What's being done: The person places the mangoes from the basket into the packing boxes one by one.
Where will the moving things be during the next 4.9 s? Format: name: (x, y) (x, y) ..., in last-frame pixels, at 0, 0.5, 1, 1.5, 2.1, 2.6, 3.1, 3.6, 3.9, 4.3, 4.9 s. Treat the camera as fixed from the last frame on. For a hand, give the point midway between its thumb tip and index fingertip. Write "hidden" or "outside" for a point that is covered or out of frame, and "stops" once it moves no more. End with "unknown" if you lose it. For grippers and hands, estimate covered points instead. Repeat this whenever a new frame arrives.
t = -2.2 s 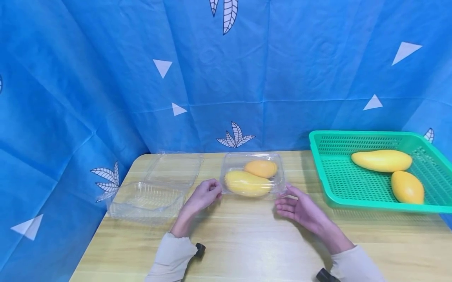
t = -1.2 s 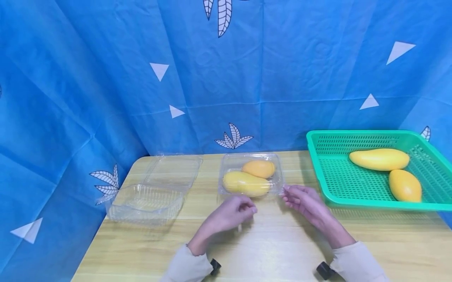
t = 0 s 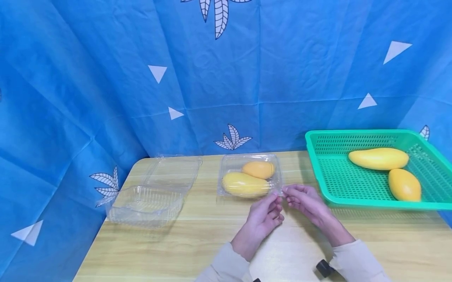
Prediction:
closed clear plastic box with two mangoes: (249, 177) (249, 176) (249, 175) (249, 175) (249, 175) (250, 175) (249, 172) (247, 167) (246, 165) (244, 162) (243, 158)
open clear plastic clamshell box: (155, 193) (155, 193) (155, 193) (155, 193) (155, 193) (155, 193) (155, 193) (155, 193) (155, 193) (154, 193) (154, 206)
left hand: (276, 195) (277, 194) (278, 196) (277, 196) (278, 194) (267, 204) (202, 178) (156, 163) (135, 167) (124, 182) (120, 205)
right hand: (281, 191) (281, 192) (280, 192) (279, 192) (280, 191) (281, 189) (280, 185) (275, 179) (274, 177) (272, 173) (269, 167)

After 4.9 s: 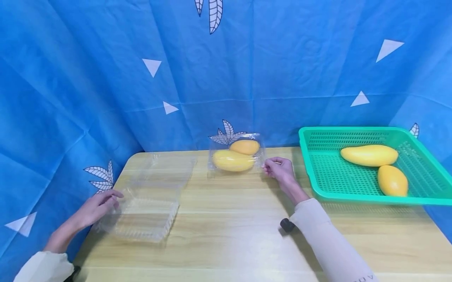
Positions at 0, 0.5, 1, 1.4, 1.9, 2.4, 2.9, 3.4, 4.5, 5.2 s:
closed clear plastic box with two mangoes: (237, 154) (236, 153) (237, 154) (233, 153) (224, 154) (216, 153) (203, 154) (183, 156) (165, 156) (165, 156)
open clear plastic clamshell box: (148, 200) (151, 205) (153, 211) (157, 214) (157, 219) (156, 223) (156, 227) (159, 228) (181, 226) (219, 221)
left hand: (115, 198) (111, 203) (111, 215) (112, 219) (113, 225) (111, 227) (112, 234) (112, 240) (136, 240) (178, 231)
right hand: (263, 163) (263, 162) (263, 163) (258, 163) (249, 163) (241, 162) (226, 162) (205, 163) (192, 162) (216, 148)

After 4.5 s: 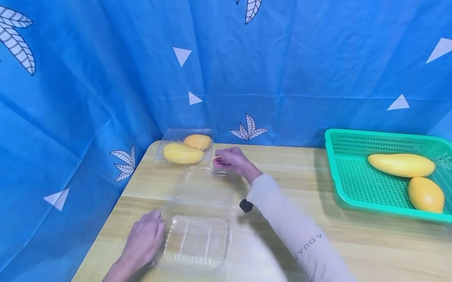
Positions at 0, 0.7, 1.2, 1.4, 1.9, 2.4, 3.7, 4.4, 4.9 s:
open clear plastic clamshell box: (199, 217) (236, 217) (253, 199) (253, 193) (254, 186) (256, 185) stops
left hand: (156, 226) (196, 222) (213, 202) (214, 197) (221, 185) (224, 181) stops
right hand: (212, 155) (239, 144) (255, 146) (263, 149) (284, 153) (334, 147) (405, 157) (395, 166) (395, 169)

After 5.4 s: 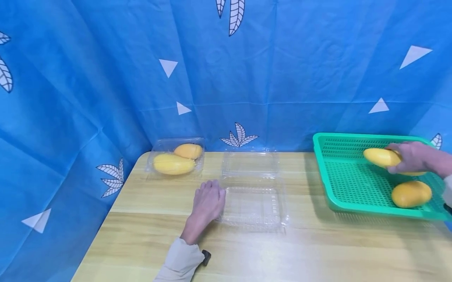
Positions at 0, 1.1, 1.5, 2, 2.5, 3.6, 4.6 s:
long yellow mango: (393, 161) (384, 157) (374, 158) (352, 155) (338, 158) (269, 191) (250, 211)
right hand: (387, 159) (369, 144) (363, 141) (348, 144) (333, 151) (263, 189) (245, 209)

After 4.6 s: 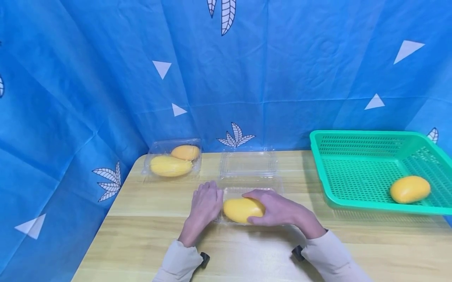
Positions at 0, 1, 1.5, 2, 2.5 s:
right hand: (243, 209) (241, 203) (264, 185) (296, 166) (342, 151)

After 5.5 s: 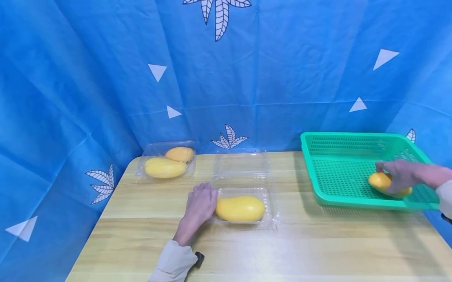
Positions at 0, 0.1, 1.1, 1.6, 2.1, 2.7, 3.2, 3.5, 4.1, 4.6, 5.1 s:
small orange-yellow mango: (389, 184) (389, 183) (369, 168) (350, 165) (330, 163) (299, 155) (275, 159) (265, 167) (248, 184) (250, 185) (250, 188)
right hand: (383, 186) (381, 183) (356, 162) (339, 156) (326, 147) (299, 139) (274, 149) (263, 159) (246, 183) (248, 185) (250, 189)

